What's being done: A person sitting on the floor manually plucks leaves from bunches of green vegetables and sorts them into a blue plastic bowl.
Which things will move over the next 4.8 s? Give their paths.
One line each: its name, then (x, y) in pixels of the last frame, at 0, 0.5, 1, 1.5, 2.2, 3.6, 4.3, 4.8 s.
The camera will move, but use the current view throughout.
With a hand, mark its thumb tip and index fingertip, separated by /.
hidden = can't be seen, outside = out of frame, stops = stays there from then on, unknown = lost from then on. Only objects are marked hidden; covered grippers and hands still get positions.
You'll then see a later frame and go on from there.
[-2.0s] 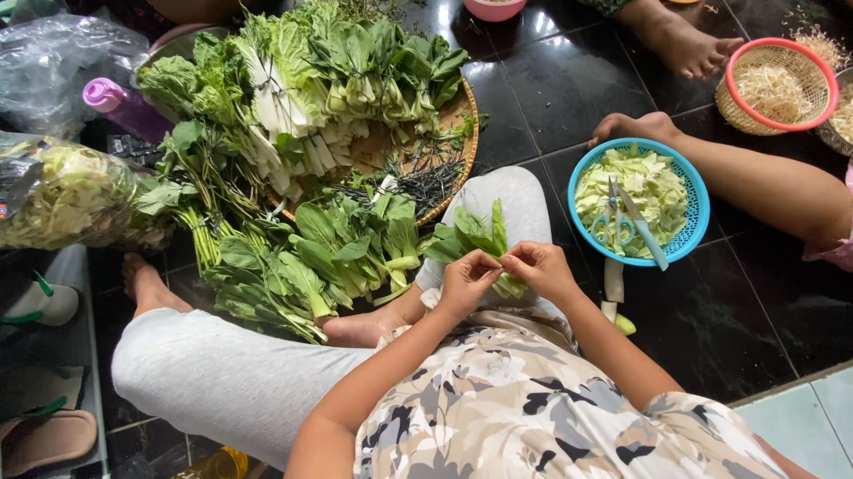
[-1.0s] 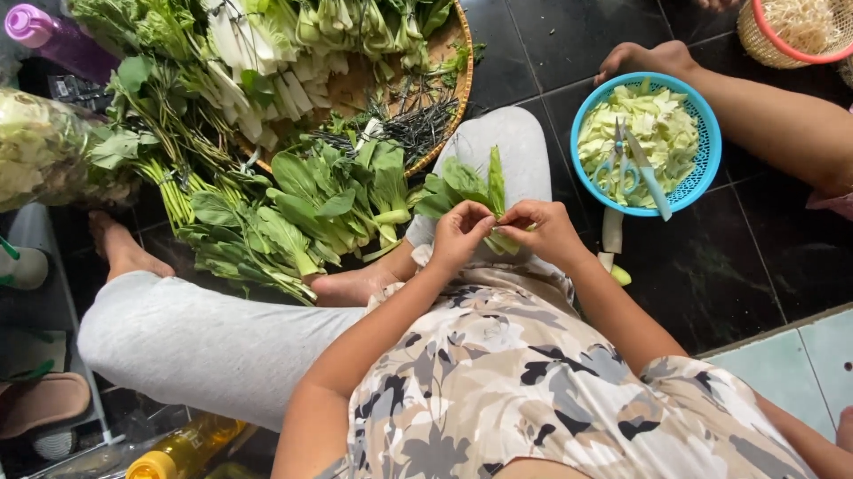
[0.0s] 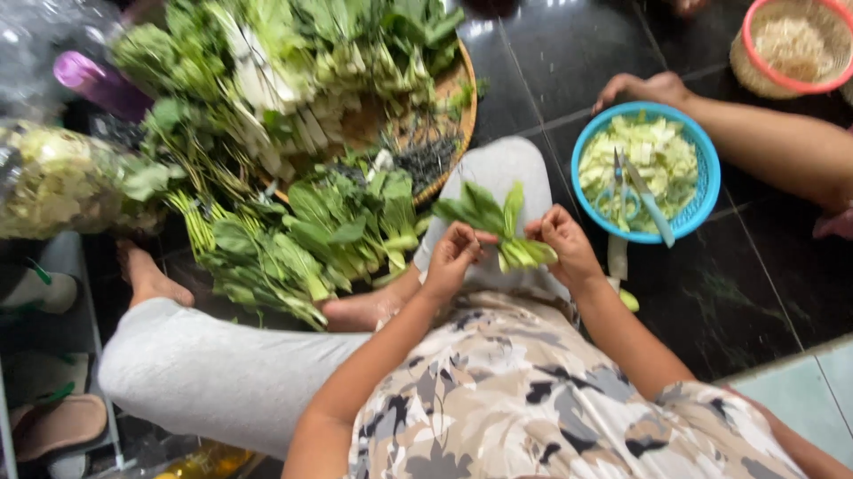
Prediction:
small bok choy bunch: (496, 226) (492, 227) (487, 230) (480, 223) (474, 226) stops
thin black tie string: (507, 241) (507, 248) (508, 254) (498, 256) (483, 255) stops
left hand: (480, 242)/(473, 243) (511, 270)/(513, 262) (503, 262)/(503, 259) (501, 262)/(496, 258) (478, 245)/(480, 253) (486, 247)/(484, 250) stops
right hand: (544, 219)/(546, 224) (512, 254)/(515, 252) (604, 194)/(621, 180) (508, 259)/(503, 258) (492, 265)/(495, 268) (492, 251)/(495, 252) stops

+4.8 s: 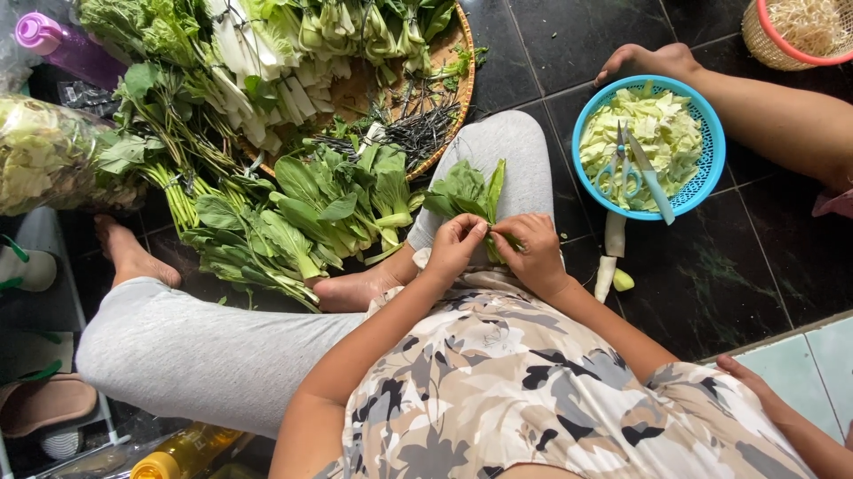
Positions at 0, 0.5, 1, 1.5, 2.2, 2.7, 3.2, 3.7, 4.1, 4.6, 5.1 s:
right hand: (492, 233)/(492, 232) (499, 232)/(499, 231) (512, 229)/(513, 230) (496, 233)/(496, 227) (499, 230)/(499, 229) (498, 228)/(500, 230) (505, 227)/(507, 226) (501, 230)/(502, 227) (505, 230)/(504, 229) (511, 226)/(503, 219) (518, 221)/(511, 219)

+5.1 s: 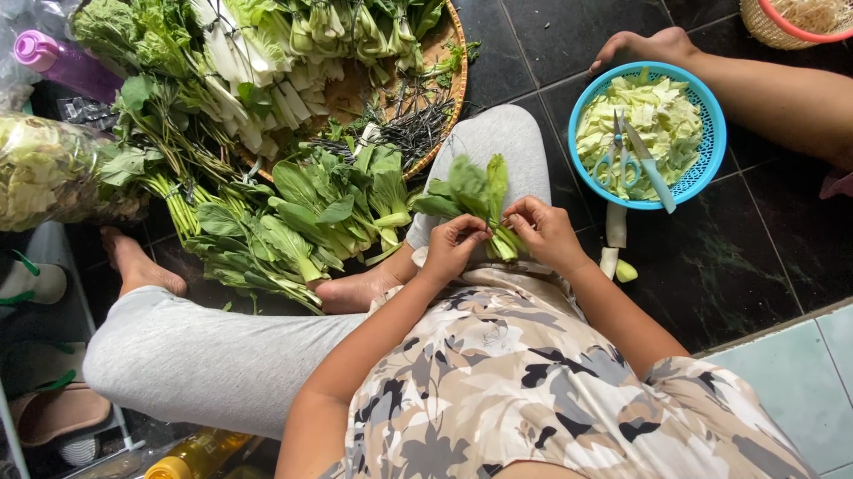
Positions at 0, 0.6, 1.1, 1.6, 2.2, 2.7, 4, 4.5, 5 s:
right hand: (513, 217)/(506, 216) (517, 226)/(509, 220) (499, 245)/(499, 233) (500, 236)/(507, 235) (494, 220)/(493, 220) (494, 227)/(492, 227) (491, 229)/(495, 228) stops

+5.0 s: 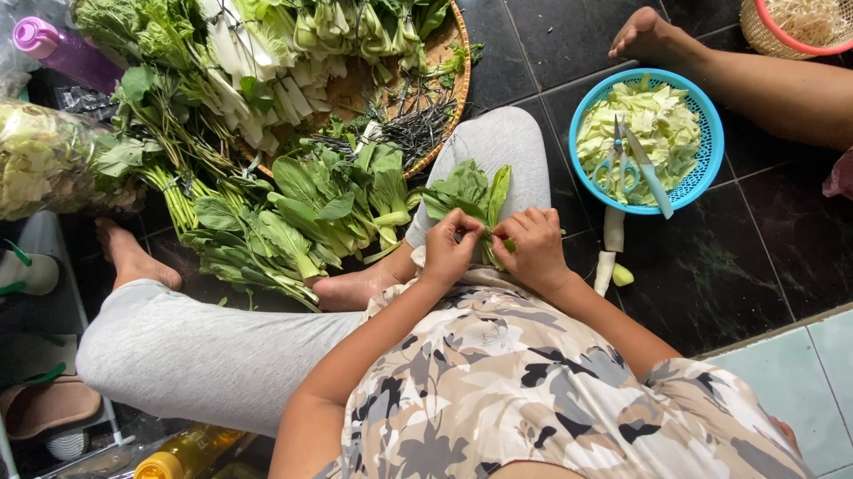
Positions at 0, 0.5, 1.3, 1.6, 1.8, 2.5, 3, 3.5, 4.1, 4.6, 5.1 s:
small bok choy bunch: (477, 201) (479, 205) outside outside outside (412, 13) stops
thin black tie string: hidden hidden hidden hidden hidden (408, 112) (405, 138) (403, 169) (377, 149) (421, 173) (506, 172)
left hand: (483, 231)/(478, 232) (468, 221)/(463, 217) (186, 278)/(167, 260) (196, 286)/(172, 273) (196, 287)/(176, 277) (212, 259)/(199, 251) (389, 178)/(386, 172) (378, 170)/(383, 172) (340, 178)/(350, 168) (380, 173)/(387, 172) (435, 194)/(425, 190)
right hand: (494, 233)/(498, 235) (495, 244)/(505, 232) (446, 34)/(442, 29) outside (389, 14)/outside (396, 143)/(399, 140) (393, 141)/(394, 136) (389, 163)/(393, 165) (412, 118)/(409, 94) (425, 163)/(437, 173) (532, 163)/(543, 140)

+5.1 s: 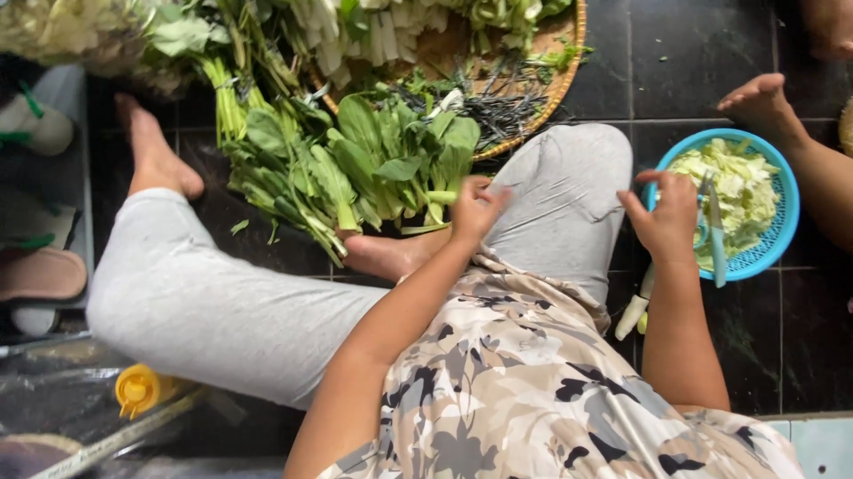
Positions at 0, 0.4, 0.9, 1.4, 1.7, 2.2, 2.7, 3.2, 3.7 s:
broad-leaved bok choy bunch: (369, 153) (366, 156) (361, 152) (389, 109) (466, 129) (491, 144) (575, 133) (635, 145) (575, 175)
left hand: (503, 191)/(493, 184) (395, 194)/(355, 188) (382, 192)/(361, 186) (409, 163)/(403, 163) (468, 184)/(469, 183) (497, 184)/(501, 184) (574, 185)/(564, 183) (603, 225)/(584, 176) (546, 214)/(547, 203)
right hand: (618, 197)/(639, 179) (425, 224)/(422, 209) (452, 230)/(453, 217) (466, 208)/(469, 185) (479, 198)/(491, 182) (501, 221)/(510, 212) (576, 216)/(586, 183) (617, 199)/(620, 180) (566, 237)/(598, 211)

